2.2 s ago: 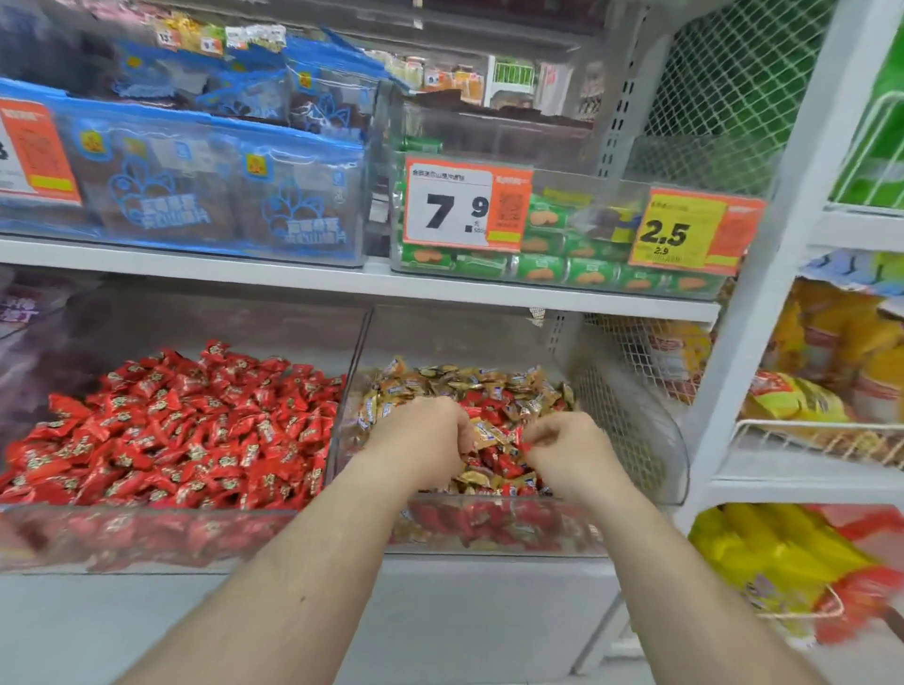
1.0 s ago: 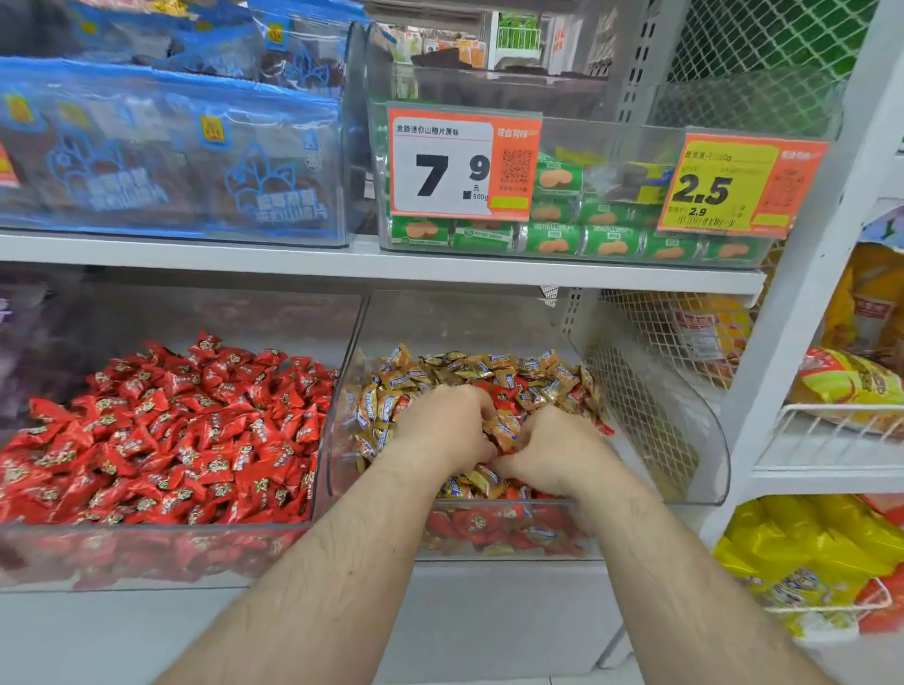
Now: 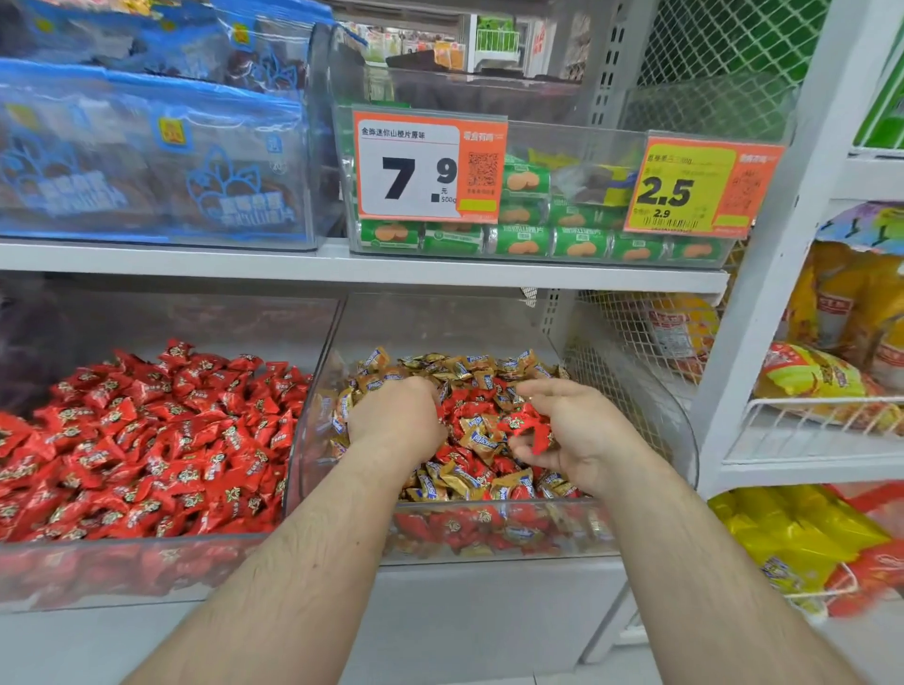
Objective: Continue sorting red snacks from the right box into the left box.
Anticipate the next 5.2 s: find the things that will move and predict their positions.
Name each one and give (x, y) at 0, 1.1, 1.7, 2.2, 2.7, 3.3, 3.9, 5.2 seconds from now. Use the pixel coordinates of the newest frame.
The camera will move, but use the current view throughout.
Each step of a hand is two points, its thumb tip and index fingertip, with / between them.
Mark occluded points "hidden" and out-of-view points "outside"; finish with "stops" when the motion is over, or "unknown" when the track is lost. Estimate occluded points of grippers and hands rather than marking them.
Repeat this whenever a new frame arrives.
handful of red wrapped candies: (534, 429) (201, 414) hidden hidden hidden hidden hidden hidden
handful of red wrapped candies: hidden hidden hidden hidden hidden hidden (542, 461) (561, 413)
left hand: (442, 420)/(433, 400) (150, 399)/(177, 394) (380, 395)/(393, 391) (426, 401)/(435, 397) (395, 379)/(415, 369) (439, 461)/(409, 460) (397, 419)/(402, 442) (396, 404)/(402, 403)
right hand: (534, 402)/(512, 389) (175, 385)/(159, 407) (446, 373)/(429, 383) (471, 369)/(471, 385) (402, 380)/(412, 406) (537, 431)/(535, 446) (519, 499)/(534, 463) (551, 423)/(530, 419)

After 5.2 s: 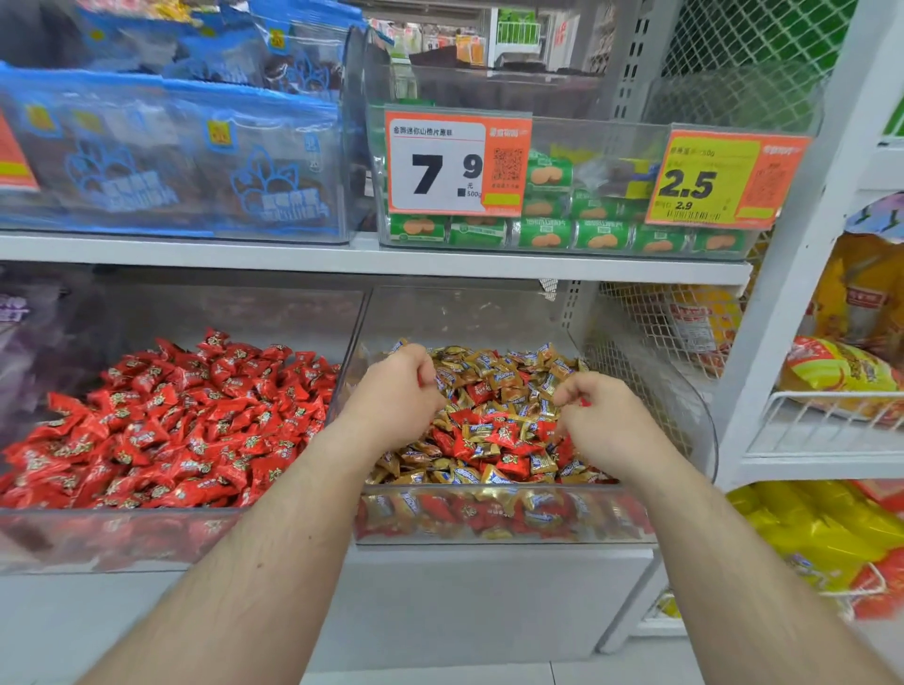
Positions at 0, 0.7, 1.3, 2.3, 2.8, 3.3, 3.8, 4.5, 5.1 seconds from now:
handful of red wrapped candies: (421, 377) (480, 381) (246, 366) hidden hidden hidden hidden hidden hidden
handful of red wrapped candies: (581, 403) (540, 394) (326, 406) hidden hidden hidden hidden hidden hidden
handful of red wrapped candies: hidden hidden hidden hidden hidden hidden hidden (470, 386) (402, 368)
handful of red wrapped candies: hidden hidden hidden hidden hidden (537, 453) (567, 425) (612, 383) (598, 427)
left hand: (420, 391)/(426, 390) (474, 368)/(468, 384) (235, 348)/(243, 360) (264, 369)/(273, 362) (423, 406)/(460, 392) (455, 428)/(466, 395) (470, 398)/(455, 416) (478, 392)/(481, 389) (505, 452)/(470, 452)
right hand: (570, 412)/(550, 408) (520, 400)/(542, 429) (306, 374)/(294, 402) (258, 383)/(254, 384) (532, 401)/(528, 414) (547, 472)/(527, 450) (530, 431)/(508, 435) (599, 391)/(577, 390) (579, 447)/(592, 438)

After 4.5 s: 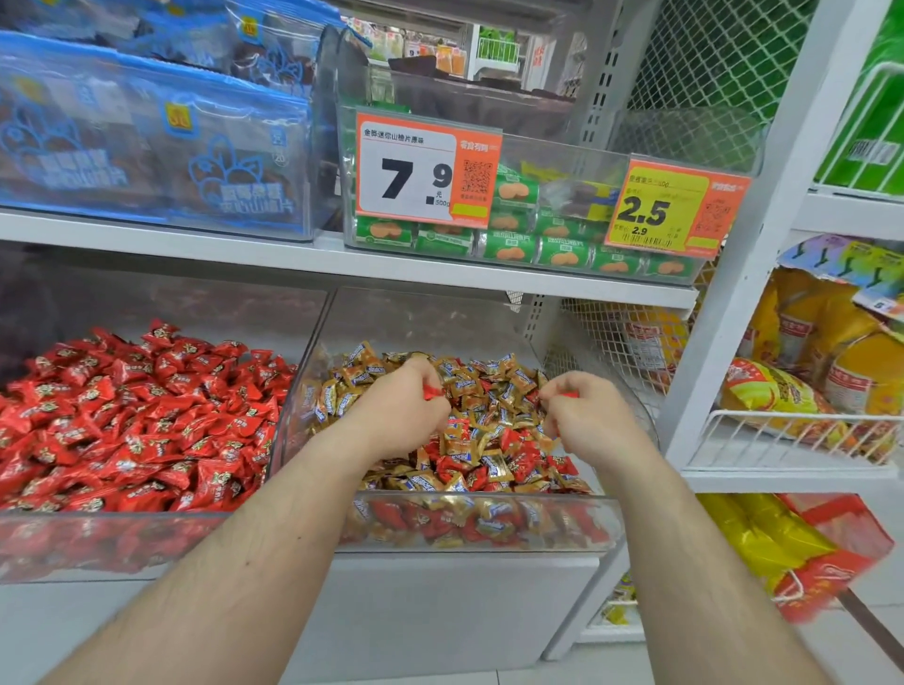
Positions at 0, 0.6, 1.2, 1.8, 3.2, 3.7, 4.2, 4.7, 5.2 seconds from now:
handful of red wrapped candies: (431, 393) (362, 371) (266, 342) (158, 386) hidden hidden hidden hidden hidden
handful of red wrapped candies: (568, 395) (553, 438) (392, 426) (195, 416) hidden hidden hidden hidden hidden
left hand: (438, 399)/(442, 397) (461, 460)/(427, 459) (300, 363)/(282, 348) (149, 407)/(162, 346) (464, 389)/(457, 376) (402, 382)/(422, 381) (403, 455)/(399, 425) (393, 399)/(395, 392) (444, 434)/(437, 413)
right hand: (556, 403)/(535, 401) (534, 457)/(547, 448) (371, 409)/(363, 394) (135, 327)/(170, 356) (485, 357)/(472, 394) (553, 385)/(552, 413) (518, 449)/(539, 452) (547, 418)/(533, 426) (553, 486)/(548, 474)

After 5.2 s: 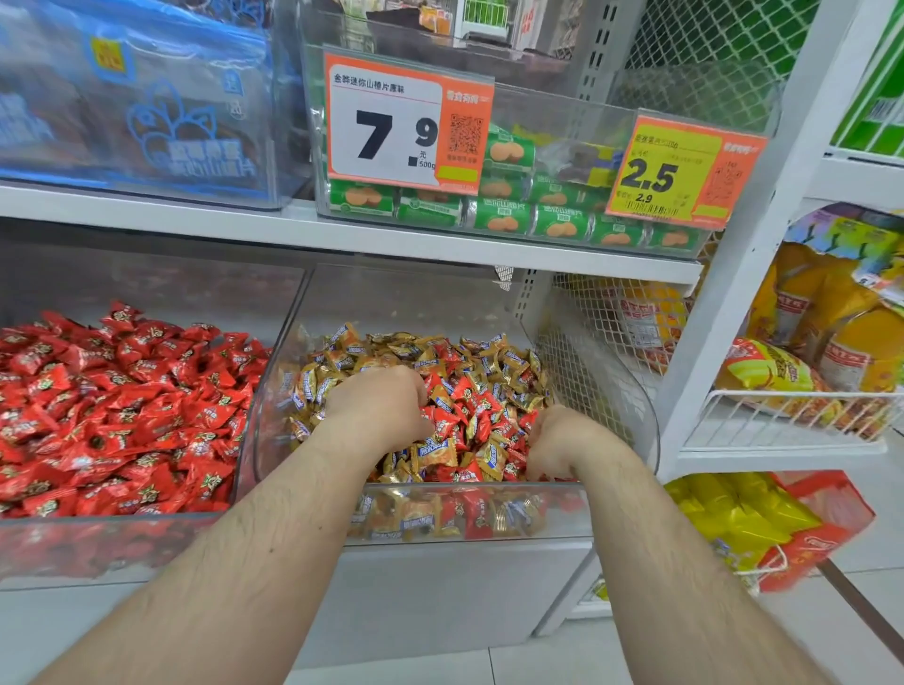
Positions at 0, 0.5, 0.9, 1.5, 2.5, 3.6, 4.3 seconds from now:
handful of red wrapped candies: hidden (363, 341) hidden hidden (352, 359) (114, 382) hidden
left hand: (432, 419)/(425, 397) (377, 343)/(361, 348) (400, 391)/(390, 387) (398, 386)/(384, 379) (378, 363)/(380, 367) (57, 414)/(134, 328) (410, 412)/(462, 402)
right hand: (546, 470)/(540, 457) (516, 481)/(523, 465) (527, 466)/(538, 453) (492, 380)/(483, 378) (464, 435)/(474, 441) (147, 378)/(117, 379) (557, 444)/(545, 439)

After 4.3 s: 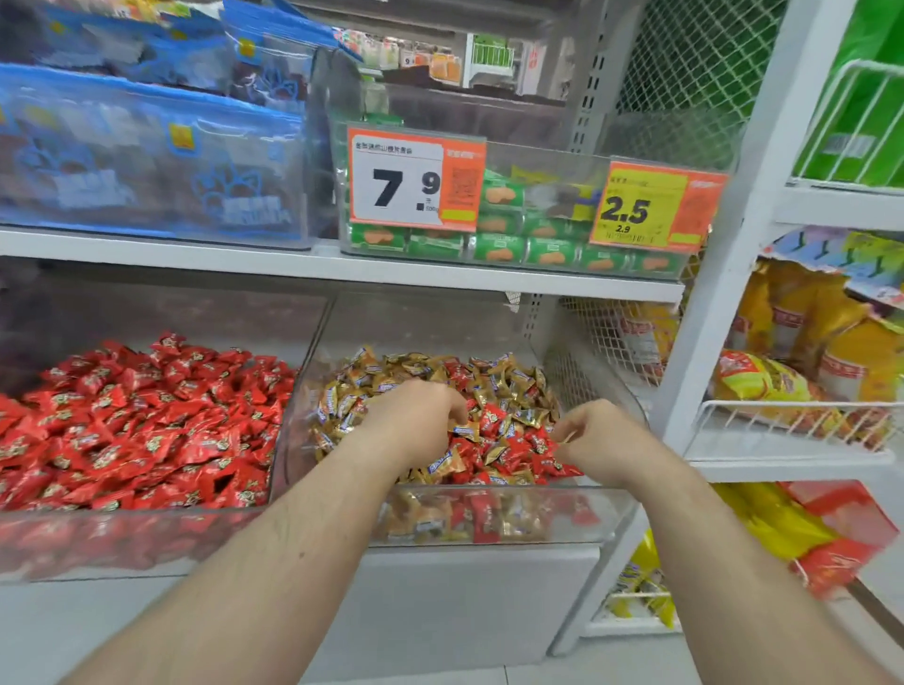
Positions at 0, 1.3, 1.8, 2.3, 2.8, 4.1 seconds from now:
handful of red wrapped candies: hidden hidden (399, 395) (421, 390) hidden (95, 398)
handful of red wrapped candies: hidden (540, 461) (557, 445) (558, 463) hidden (183, 419)
left hand: (422, 424)/(469, 415) (407, 449)/(418, 449) (420, 430)/(393, 413) (428, 389)/(434, 404) (405, 445)/(411, 442) (125, 407)/(120, 386)
right hand: (558, 453)/(547, 448) (544, 499)/(534, 460) (547, 463)/(543, 440) (494, 428)/(527, 451) (505, 456)/(529, 455) (151, 363)/(147, 391)

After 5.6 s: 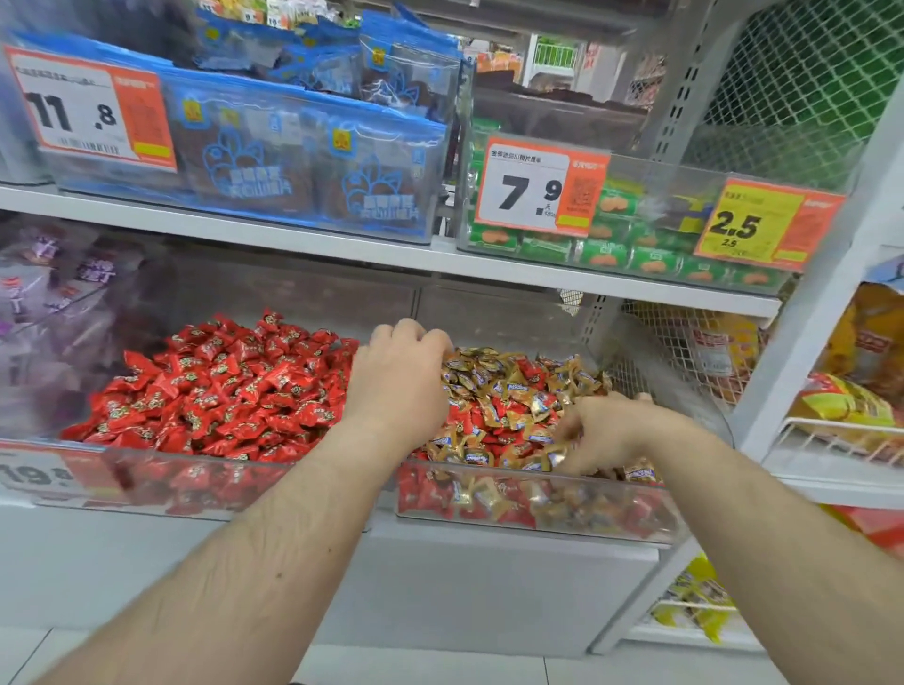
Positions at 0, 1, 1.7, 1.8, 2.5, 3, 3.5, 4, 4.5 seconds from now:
handful of red wrapped candies: hidden hidden (603, 445) (571, 423) (586, 423) (597, 423) (610, 421) (623, 419) hidden
left hand: (428, 374)/(446, 340) (478, 447)/(480, 416) (468, 380)/(498, 383) (473, 382)/(500, 382) (486, 452)/(483, 443) (492, 437)/(476, 424) (507, 453)/(502, 431) (523, 373)/(500, 381) (514, 395)/(508, 380)
right hand: (546, 471)/(553, 447) (627, 464)/(602, 437) (598, 427)/(610, 453) (583, 403)/(585, 432) (581, 434)/(603, 453) (601, 420)/(614, 430) (572, 477)/(603, 476) (614, 426)/(611, 428) (606, 415)/(596, 413)

